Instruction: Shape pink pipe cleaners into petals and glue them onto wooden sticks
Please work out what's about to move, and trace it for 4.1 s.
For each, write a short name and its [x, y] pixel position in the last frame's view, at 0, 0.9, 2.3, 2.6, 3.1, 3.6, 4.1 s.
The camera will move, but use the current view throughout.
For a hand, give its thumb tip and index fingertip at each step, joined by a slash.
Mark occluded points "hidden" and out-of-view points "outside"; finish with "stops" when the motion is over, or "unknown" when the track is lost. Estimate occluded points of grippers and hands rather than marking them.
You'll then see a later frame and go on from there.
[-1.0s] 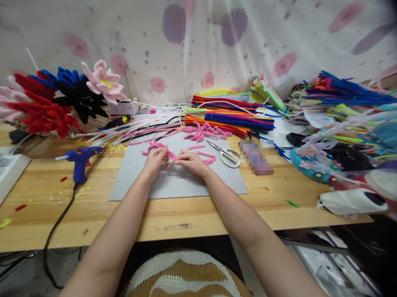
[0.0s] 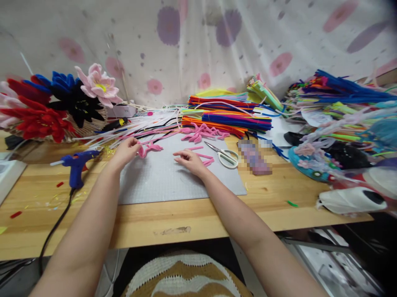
short pink pipe cleaner: [195, 148] [195, 148] [195, 148] [195, 148] [185, 151] [184, 146] [186, 146]
left hand: [144, 148]/[140, 146] [150, 153]/[145, 148] [143, 145]/[137, 141] [146, 149]/[143, 143] [166, 158]/[163, 152] [179, 150]/[178, 148] [182, 149]/[183, 149]
right hand: [175, 159]/[173, 155] [177, 158]/[174, 159] [185, 153]/[182, 153] [201, 150]/[199, 149] [189, 154]/[185, 152] [187, 150]/[185, 150] [197, 144]/[196, 142]

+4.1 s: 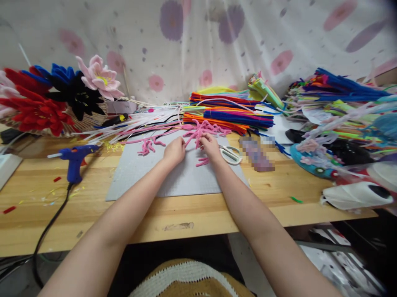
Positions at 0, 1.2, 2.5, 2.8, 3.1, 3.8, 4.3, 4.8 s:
short pink pipe cleaner: [187, 142] [175, 155] [182, 151] [179, 154] [178, 152] [178, 154] [172, 157] [172, 156]
short pink pipe cleaner: [200, 148] [177, 161] [179, 155] [176, 160] [174, 158] [174, 157] [165, 167] [165, 165]
left hand: [184, 145]/[185, 145] [172, 155]/[174, 154] [180, 156]/[181, 161] [180, 156]/[181, 160] [177, 153]/[178, 158] [175, 156]/[177, 160] [175, 155]/[176, 158] [172, 154]/[177, 157]
right hand: [199, 140]/[198, 138] [174, 154]/[175, 155] [189, 138]/[192, 139] [182, 140]/[183, 140] [180, 140]/[177, 145] [183, 138]/[182, 146] [173, 147]/[176, 154] [174, 145]/[179, 152]

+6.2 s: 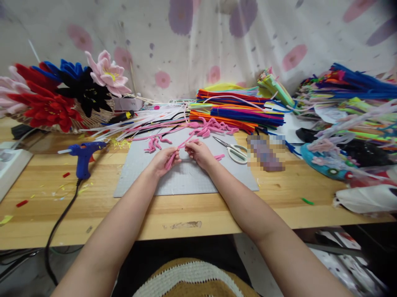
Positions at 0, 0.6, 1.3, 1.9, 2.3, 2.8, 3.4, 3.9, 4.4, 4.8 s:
short pink pipe cleaner: [178, 149] [180, 151] [183, 148] [183, 148] [183, 142] [178, 144] [174, 150] [175, 144] [170, 152] [170, 144]
left hand: [177, 149]/[179, 150] [179, 151]/[181, 149] [182, 148]/[183, 148] [183, 149]/[183, 148] [182, 151]/[181, 154] [178, 149]/[176, 150] [175, 153]/[175, 151] [175, 152]/[176, 155] [171, 144]/[167, 148] [162, 140]/[160, 134]
right hand: [185, 143]/[187, 147] [181, 147]/[183, 148] [184, 142]/[188, 145] [182, 145]/[186, 148] [182, 147]/[183, 150] [183, 141]/[181, 138] [174, 147]/[177, 150] [177, 146]/[179, 148] [170, 150]/[167, 152] [176, 149]/[175, 154]

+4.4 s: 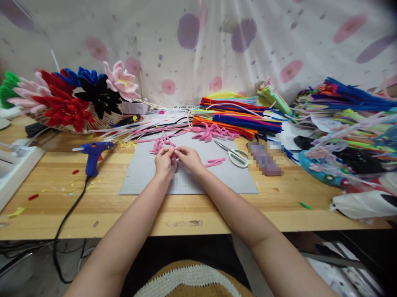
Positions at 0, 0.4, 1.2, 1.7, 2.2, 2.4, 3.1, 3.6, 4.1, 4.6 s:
short pink pipe cleaner: [174, 153] [174, 146] [178, 149] [177, 151] [171, 154] [171, 152] [167, 152] [165, 151] [173, 149] [185, 148]
left hand: [176, 146]/[172, 150] [167, 142]/[166, 136] [183, 153]/[182, 155] [177, 150]/[177, 154] [170, 147]/[166, 154] [169, 144]/[167, 152] [164, 142]/[161, 149] [159, 140]/[159, 148] [176, 145]/[179, 149] [187, 156]/[189, 158]
right hand: [174, 151]/[172, 154] [180, 151]/[179, 156] [181, 148]/[177, 151] [179, 151]/[179, 158] [170, 156]/[172, 166] [171, 156]/[171, 163] [169, 155]/[170, 164] [167, 154]/[170, 165] [177, 146]/[177, 161] [181, 149]/[181, 152]

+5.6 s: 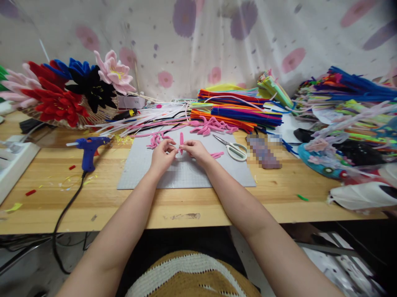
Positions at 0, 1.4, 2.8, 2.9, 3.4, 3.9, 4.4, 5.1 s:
left hand: [180, 151]/[176, 144] [180, 144]/[178, 148] [177, 146]/[176, 147] [177, 146]/[175, 148] [182, 149]/[177, 152] [185, 152]/[184, 155] [188, 157]/[183, 155] [183, 152]/[181, 154]

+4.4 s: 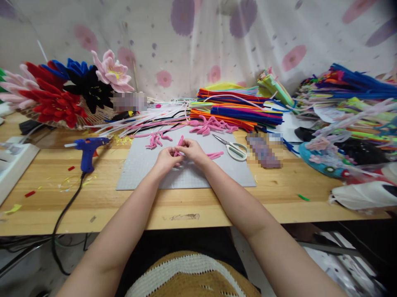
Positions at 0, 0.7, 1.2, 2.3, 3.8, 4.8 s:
left hand: [188, 157]/[182, 155] [182, 152]/[180, 154] [180, 147]/[176, 144] [182, 152]/[169, 133] [177, 154]/[179, 145] [178, 148]/[178, 149]

